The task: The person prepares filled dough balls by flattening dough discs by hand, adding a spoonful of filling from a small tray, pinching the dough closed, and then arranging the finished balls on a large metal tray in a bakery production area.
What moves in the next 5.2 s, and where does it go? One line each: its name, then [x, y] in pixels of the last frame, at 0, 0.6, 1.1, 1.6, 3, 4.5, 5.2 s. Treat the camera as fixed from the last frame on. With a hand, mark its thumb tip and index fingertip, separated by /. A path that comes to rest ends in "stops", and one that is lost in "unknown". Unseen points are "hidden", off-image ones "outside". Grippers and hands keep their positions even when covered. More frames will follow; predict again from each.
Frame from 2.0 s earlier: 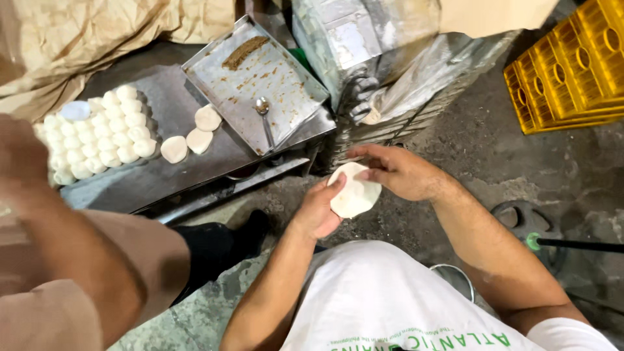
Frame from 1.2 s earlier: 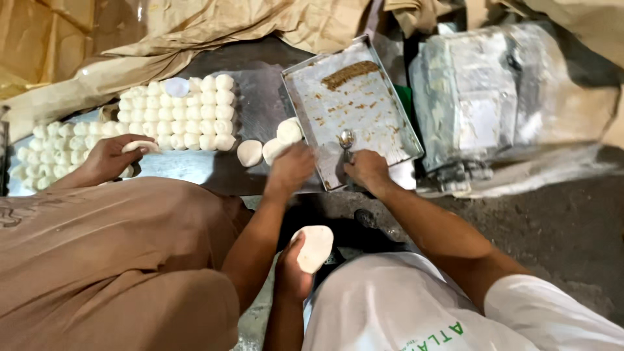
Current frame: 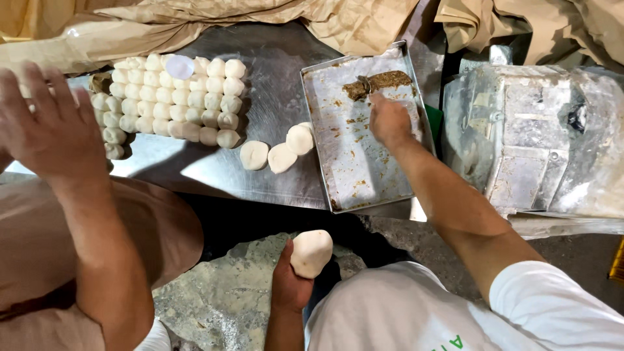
white dough piece: [311, 253] [309, 254] [310, 256] [299, 247] [281, 293] outside outside
metal spoon: [369, 91] [348, 103] [363, 135] [336, 150] [343, 220] hidden hidden
lump of brown filling: [355, 91] [337, 110] [344, 133] [326, 139] [281, 292] outside outside
left hand: [286, 243]/[304, 237] [286, 244]/[303, 237] [286, 244]/[305, 236] [285, 239]/[292, 229] [265, 285]/[273, 264] outside outside
right hand: [374, 108]/[371, 100] [369, 108]/[358, 102] [381, 146]/[374, 139] [352, 158]/[347, 153] [308, 303]/[294, 294] outside outside

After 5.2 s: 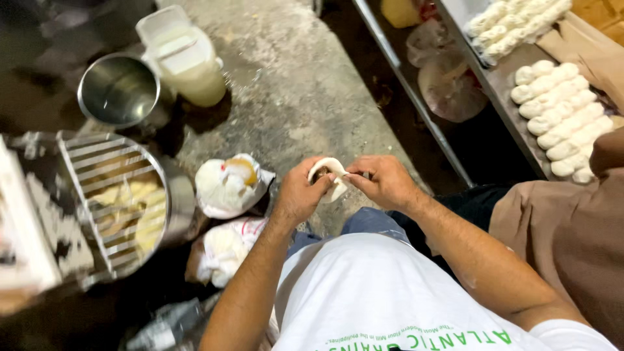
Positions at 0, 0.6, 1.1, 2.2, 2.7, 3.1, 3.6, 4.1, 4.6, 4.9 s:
white dough piece: [329, 178] [357, 12] outside outside outside outside outside outside stops
lump of brown filling: [323, 175] [352, 6] hidden outside outside outside outside outside hidden hidden
left hand: [332, 179]/[328, 162] [358, 14]/[359, 4] outside outside outside outside outside outside outside outside
right hand: [348, 180]/[348, 176] [370, 7]/[371, 3] outside outside outside outside outside outside outside outside

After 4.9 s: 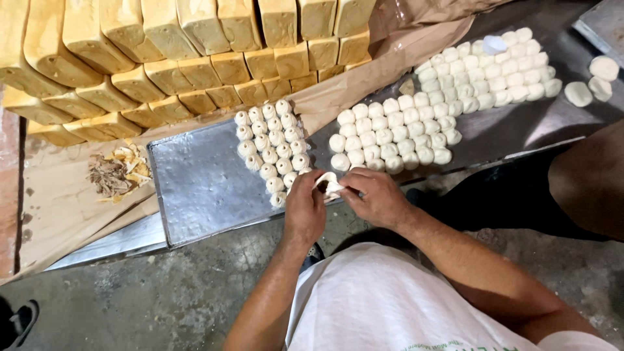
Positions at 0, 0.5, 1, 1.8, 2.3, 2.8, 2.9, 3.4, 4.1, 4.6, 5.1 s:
left hand: [316, 190]/[319, 172] [320, 193]/[314, 173] [321, 196]/[321, 176] [283, 173]/[310, 163] [294, 170]/[314, 177] [300, 167]/[317, 170] [298, 166]/[319, 175] [305, 163]/[319, 185] [309, 164]/[322, 191] [312, 174]/[330, 187] [312, 168]/[330, 179]

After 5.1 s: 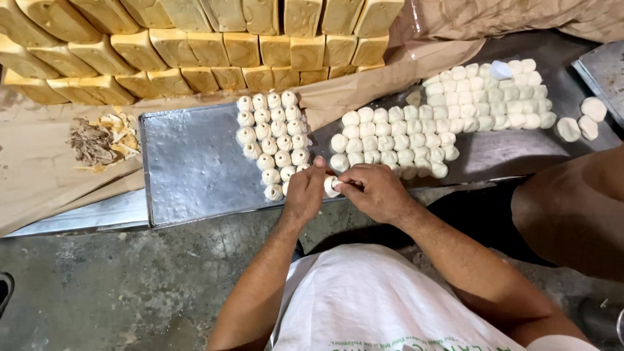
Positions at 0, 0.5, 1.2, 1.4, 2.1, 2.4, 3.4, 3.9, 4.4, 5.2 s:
white dough piece: [331, 186] [334, 186] [334, 190] [334, 192] [335, 196] [333, 199] [341, 175] [362, 139] [354, 132] [264, 157]
round white paper liner: [501, 70] [501, 70] [501, 70] [501, 70] [501, 70] [501, 70] [501, 70] [501, 70] [509, 89] [343, 166]
left hand: [321, 161]/[334, 175] [327, 161]/[330, 182] [329, 162]/[331, 188] [332, 164]/[331, 191] [331, 167]/[335, 191] [328, 166]/[332, 196] [352, 183]/[351, 164] [378, 149]/[372, 126] [375, 144]/[365, 120] [284, 156]/[280, 147]
right hand: [340, 189]/[341, 185] [341, 189]/[343, 186] [342, 191]/[344, 186] [340, 195]/[341, 183] [341, 197]/[342, 187] [341, 198]/[338, 192] [342, 177]/[344, 169] [438, 112]/[440, 105] [497, 104]/[509, 104] [352, 179]/[350, 172]

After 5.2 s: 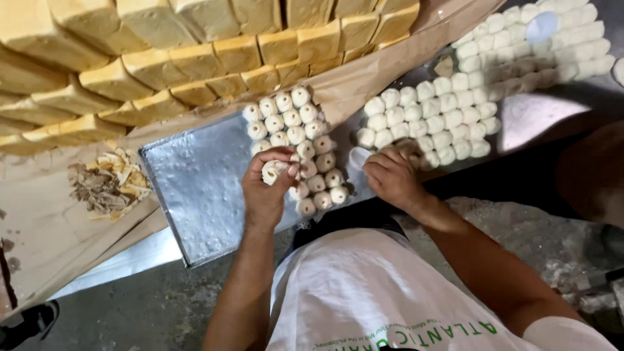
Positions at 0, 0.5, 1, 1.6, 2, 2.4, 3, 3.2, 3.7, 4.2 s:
white dough piece: [275, 173] [296, 194] [330, 193] [342, 194] [361, 158] [333, 150] [252, 187] [253, 186] [254, 190] [267, 188]
round white paper liner: [360, 158] [340, 156] [340, 156] [340, 156] [340, 156] [324, 155] [240, 193] [243, 191] [244, 194] [264, 195]
left hand: [296, 167]/[290, 158] [241, 178]/[300, 166] [290, 169]/[334, 169] [321, 170]/[348, 170] [259, 215]/[267, 206] [213, 270]/[225, 263] [143, 236]/[164, 229] [159, 228]/[179, 221] [245, 201]/[242, 194] [254, 186]/[259, 185]
right hand: [372, 170]/[369, 164] [338, 196]/[338, 161] [331, 210]/[325, 176] [346, 211]/[338, 181] [359, 168]/[358, 145] [335, 162]/[329, 140] [258, 198]/[246, 178] [259, 197]/[247, 180] [263, 206]/[250, 183] [379, 253]/[383, 241]

